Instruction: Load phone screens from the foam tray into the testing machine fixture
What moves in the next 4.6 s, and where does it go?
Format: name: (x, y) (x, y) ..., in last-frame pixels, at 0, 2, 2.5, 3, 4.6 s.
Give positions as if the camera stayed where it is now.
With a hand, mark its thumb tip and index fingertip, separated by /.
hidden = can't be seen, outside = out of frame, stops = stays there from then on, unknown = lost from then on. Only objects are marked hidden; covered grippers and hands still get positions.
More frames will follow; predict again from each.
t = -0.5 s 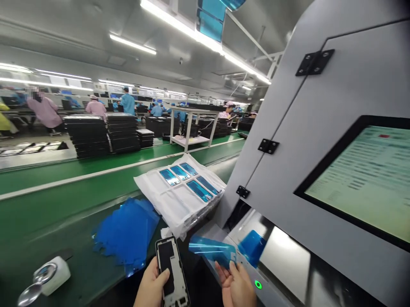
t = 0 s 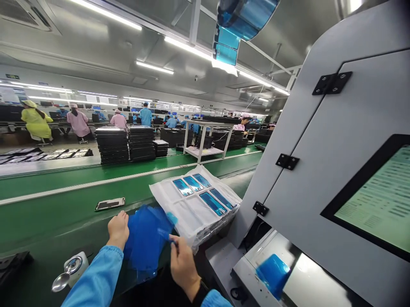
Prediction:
phone screen with blue film: (183, 187) (193, 189) (199, 202) (199, 204) (198, 206)
left hand: (124, 210)/(123, 209) (191, 203)/(193, 197) (196, 213)/(197, 206) (197, 213)/(196, 205) (195, 219)/(196, 209)

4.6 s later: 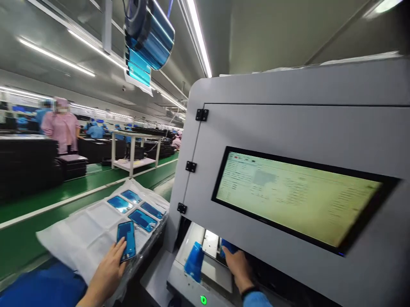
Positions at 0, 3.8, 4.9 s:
phone screen with blue film: (126, 240) (225, 256) (225, 256)
phone screen with blue film: (227, 248) outside outside
left hand: (124, 258)/(126, 243) outside outside

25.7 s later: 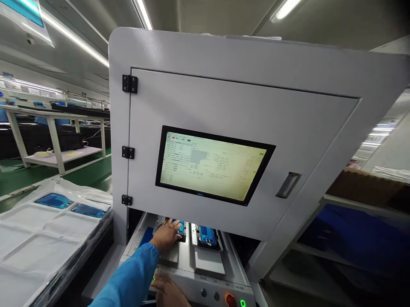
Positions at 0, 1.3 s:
phone screen with blue film: (177, 229) (163, 241)
left hand: (178, 237)/(181, 226) outside

